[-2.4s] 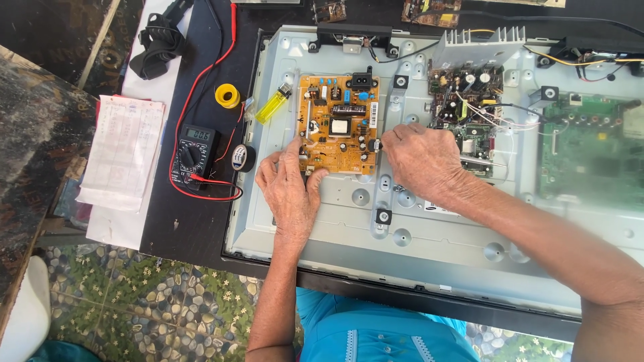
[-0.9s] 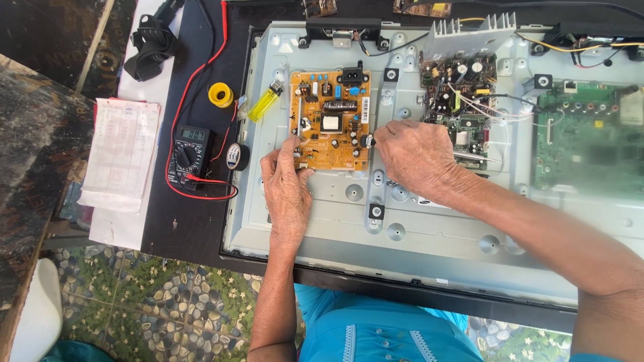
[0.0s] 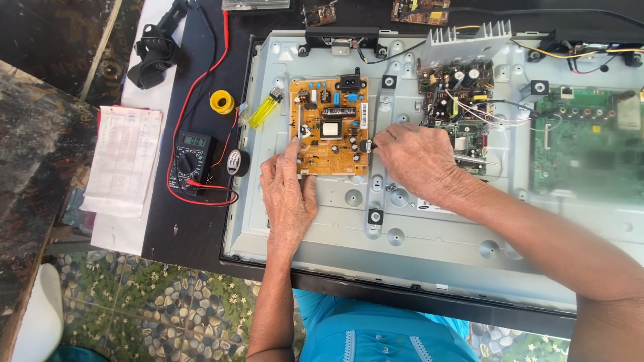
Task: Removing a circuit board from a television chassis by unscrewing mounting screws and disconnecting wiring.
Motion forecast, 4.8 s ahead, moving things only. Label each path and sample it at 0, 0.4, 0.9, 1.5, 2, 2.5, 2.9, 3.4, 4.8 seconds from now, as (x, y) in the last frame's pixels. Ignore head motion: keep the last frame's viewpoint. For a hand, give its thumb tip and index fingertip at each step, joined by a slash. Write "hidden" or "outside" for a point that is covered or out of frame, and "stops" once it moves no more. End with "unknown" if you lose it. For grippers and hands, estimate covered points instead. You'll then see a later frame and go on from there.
left hand: (312, 179)/(298, 142) (357, 174)/(329, 142) (358, 162)/(344, 148) (357, 160)/(343, 153) (356, 161)/(343, 146) (355, 160)/(352, 140) (355, 161)/(352, 140) (357, 161)/(353, 141) (364, 148)/(360, 148)
right hand: (386, 145)/(389, 151) (379, 146)/(384, 150) (379, 145)/(384, 151) (379, 144)/(385, 149) (368, 153)/(376, 146) (369, 153)/(379, 148) (373, 153)/(378, 145) (374, 151)/(376, 143) (385, 148)/(388, 151)

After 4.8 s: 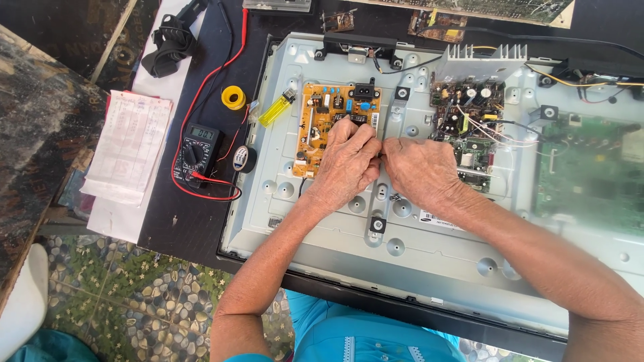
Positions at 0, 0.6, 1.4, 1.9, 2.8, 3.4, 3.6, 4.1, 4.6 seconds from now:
slim silver screwdriver: (468, 170) (469, 168) (470, 164) (470, 165) (467, 168) (464, 168) (465, 167) (467, 156) (464, 158)
left hand: (375, 156)/(371, 155) (375, 156)/(371, 155) (375, 158)/(373, 152) (370, 163)/(370, 153) (358, 151)/(369, 154) (361, 153)/(368, 155) (367, 155)/(371, 153) stops
right hand: (396, 158)/(399, 161) (394, 155)/(398, 160) (389, 154)/(397, 160) (388, 155)/(397, 161) (381, 161)/(386, 150) (382, 160)/(390, 153) (381, 160)/(389, 153) (383, 152)/(389, 158) (383, 156)/(390, 162)

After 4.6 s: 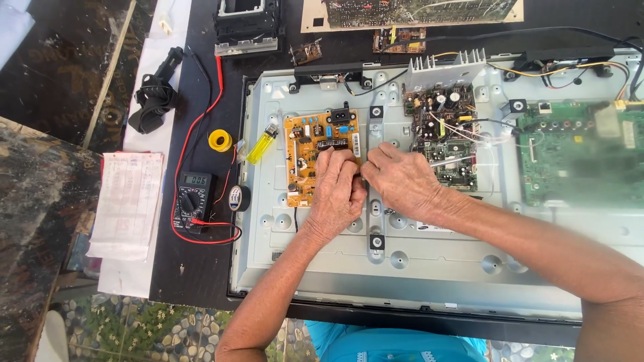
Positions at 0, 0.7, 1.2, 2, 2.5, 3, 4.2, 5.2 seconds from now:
black cable with white connector: hidden hidden (363, 174) (364, 174) (365, 174) (366, 164) (432, 244) (433, 242)
slim silver screwdriver: (447, 162) (444, 152) (448, 155) (450, 162) (452, 176) (454, 164) (533, 202) hidden
left hand: (357, 176)/(356, 177) (357, 175)/(355, 178) (357, 175)/(357, 178) (348, 173)/(360, 177) (347, 176)/(359, 177) (346, 175)/(360, 177) (347, 175)/(361, 175) (316, 159)/(316, 142)
right hand: (370, 173)/(378, 177) (373, 171)/(375, 176) (373, 167)/(380, 174) (368, 171)/(376, 171) (369, 172)/(380, 175) (371, 162)/(380, 164) (447, 238)/(437, 238) (537, 245)/(521, 213)

